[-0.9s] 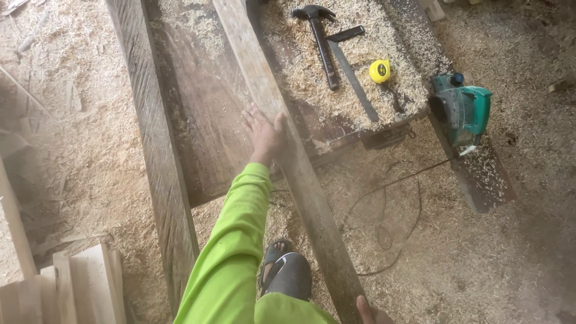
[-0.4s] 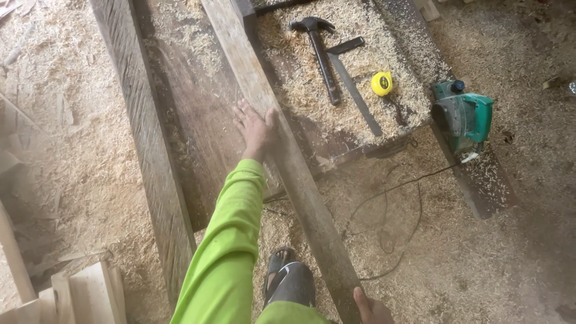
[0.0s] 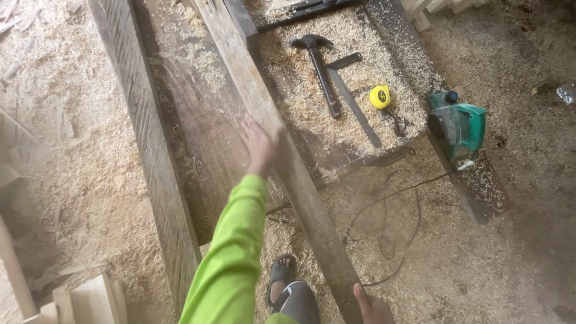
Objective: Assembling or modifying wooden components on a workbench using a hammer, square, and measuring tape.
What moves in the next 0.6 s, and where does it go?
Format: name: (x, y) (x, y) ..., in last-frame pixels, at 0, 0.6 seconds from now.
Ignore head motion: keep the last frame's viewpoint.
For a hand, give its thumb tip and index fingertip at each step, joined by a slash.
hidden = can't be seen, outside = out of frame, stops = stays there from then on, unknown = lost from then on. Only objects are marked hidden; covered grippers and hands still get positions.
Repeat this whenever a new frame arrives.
left hand: (282, 127)/(245, 116) (300, 147)/(252, 120)
right hand: (359, 282)/(357, 301) (348, 270)/(349, 283)

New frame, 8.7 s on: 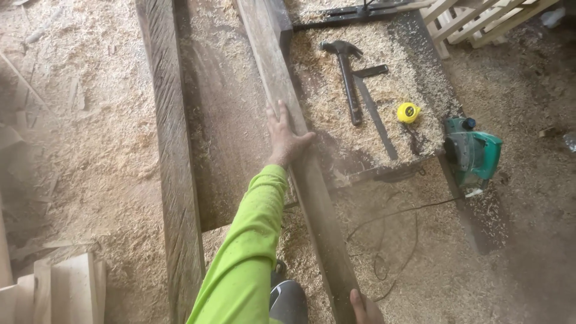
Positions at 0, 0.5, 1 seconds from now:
long weathered wooden plank: (302, 157) (300, 160) (312, 184)
left hand: (314, 137)/(277, 101) (318, 203)/(289, 176) (314, 194)/(287, 168)

